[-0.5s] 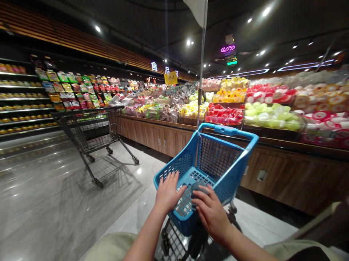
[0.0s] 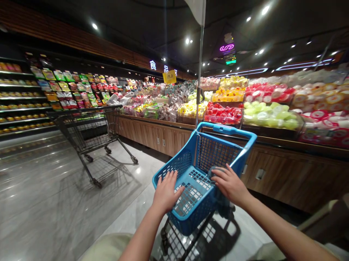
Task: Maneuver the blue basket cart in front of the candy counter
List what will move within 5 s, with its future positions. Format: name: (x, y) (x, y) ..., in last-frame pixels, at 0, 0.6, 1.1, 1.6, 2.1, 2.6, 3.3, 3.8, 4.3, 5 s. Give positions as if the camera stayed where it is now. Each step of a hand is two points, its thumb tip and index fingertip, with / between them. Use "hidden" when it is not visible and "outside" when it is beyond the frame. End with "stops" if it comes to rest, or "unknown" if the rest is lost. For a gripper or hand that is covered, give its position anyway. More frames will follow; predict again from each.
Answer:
gray-blue cleaning cloth: (221, 196) (224, 185) (216, 202) (240, 176) (227, 189) (207, 175) (230, 165) (214, 191) (236, 174) (240, 189)
right hand: (217, 183)/(212, 181) (220, 177)/(215, 176) (213, 183)/(210, 181) (230, 161)/(229, 161) (220, 166)/(221, 165) (199, 184)/(197, 180) (219, 167)/(218, 166) (211, 177)/(209, 173) (229, 164)/(227, 159) (220, 164)/(218, 162)

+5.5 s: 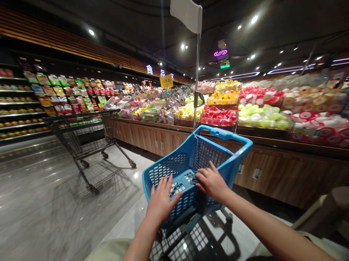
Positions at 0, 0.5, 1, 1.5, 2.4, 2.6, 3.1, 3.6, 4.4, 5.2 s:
gray-blue cleaning cloth: (200, 202) (230, 184) (211, 201) (220, 185) (213, 191) (225, 181) (211, 182) (204, 176) (207, 173) (205, 202)
right hand: (197, 183)/(196, 177) (219, 166)/(218, 161) (201, 178)/(200, 173) (215, 170)/(214, 164) (213, 174)/(209, 168) (222, 168)/(219, 161) (211, 180)/(209, 173) (206, 183)/(200, 175) (206, 183)/(202, 172) (205, 193)/(197, 186)

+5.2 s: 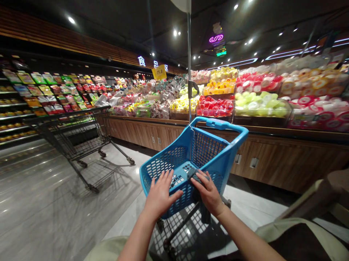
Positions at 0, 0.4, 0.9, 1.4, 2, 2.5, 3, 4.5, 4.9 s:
blue plastic shopping cart with flag: (190, 170) (191, 169) (193, 168) (193, 166) (194, 164) (195, 164) hidden hidden (193, 168)
gray-blue cleaning cloth: (201, 197) (204, 173) (211, 187) (215, 171) (219, 166) (210, 192) (215, 171) (216, 177) (219, 171)
right hand: (201, 187)/(192, 181) (205, 179)/(202, 169) (215, 170)/(210, 161) (207, 175)/(202, 166) (219, 166)/(217, 155) (213, 172)/(206, 164) (217, 164)/(218, 151) (228, 155)/(220, 147) (212, 156)/(208, 152)

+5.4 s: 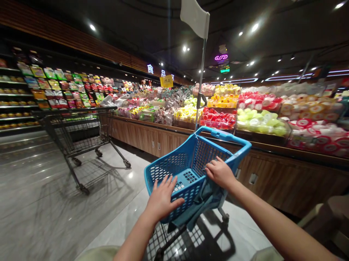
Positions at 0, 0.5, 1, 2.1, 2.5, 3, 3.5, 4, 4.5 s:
blue plastic shopping cart with flag: (194, 179) (195, 180) (187, 184) (186, 182) (188, 182) stops
gray-blue cleaning cloth: (204, 199) (227, 186) (205, 216) (232, 198) (261, 194) (234, 187) (230, 199) (237, 188) (238, 181)
left hand: (183, 200)/(177, 177) (176, 189)/(172, 178) (189, 181)/(185, 172) (184, 182)/(184, 177) (188, 182)/(187, 177) stops
right hand: (207, 168)/(208, 170) (216, 163)/(219, 164) (201, 176)/(203, 175) (235, 169)/(231, 163) (241, 157)/(238, 157) (227, 164)/(227, 153) (218, 174)/(216, 165) (239, 164)/(239, 158) (236, 164)/(236, 156)

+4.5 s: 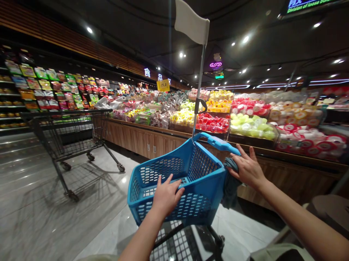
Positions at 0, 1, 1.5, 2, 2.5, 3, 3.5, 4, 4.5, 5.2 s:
blue plastic shopping cart with flag: (184, 186) (185, 185) (187, 186) (186, 186) (186, 185) (185, 185) (178, 187) (172, 188) stops
gray-blue cleaning cloth: (231, 183) (220, 204) (231, 191) (212, 208) (244, 187) (218, 202) (239, 196) (211, 213) (230, 202) (233, 198)
left hand: (183, 187)/(183, 181) (185, 188)/(184, 183) (190, 190)/(188, 186) (189, 191)/(186, 187) (190, 192)/(186, 186) (186, 193)/(182, 185) (170, 193)/(169, 181) (183, 194)/(179, 175) (190, 194)/(186, 179) (192, 194)/(188, 180)
right hand: (229, 166)/(229, 159) (215, 173)/(211, 167) (226, 167)/(224, 161) (214, 176)/(212, 169) (237, 161)/(235, 157) (214, 174)/(212, 168) (227, 173)/(224, 166) (219, 182)/(213, 173) (218, 181)/(213, 171) (233, 165)/(226, 159)

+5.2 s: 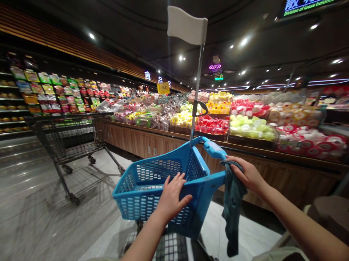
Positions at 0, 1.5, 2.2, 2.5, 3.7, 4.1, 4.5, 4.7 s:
blue plastic shopping cart with flag: (174, 190) (179, 189) (183, 188) (187, 186) (194, 180) stops
gray-blue cleaning cloth: (233, 199) (222, 209) (209, 206) (224, 216) (208, 212) (196, 220) (206, 204) (201, 201)
left hand: (192, 196)/(188, 183) (185, 206)/(179, 185) (165, 207)/(163, 188) (179, 208)/(175, 189) (193, 216)/(187, 191) (181, 212)/(178, 190) (185, 218)/(179, 187) (182, 217)/(180, 188)
right hand: (232, 166)/(225, 161) (211, 183)/(206, 175) (212, 182)/(208, 173) (203, 181)/(199, 176) (196, 190)/(192, 185) (205, 182)/(201, 177) (196, 193)/(192, 187) (192, 199)/(187, 192)

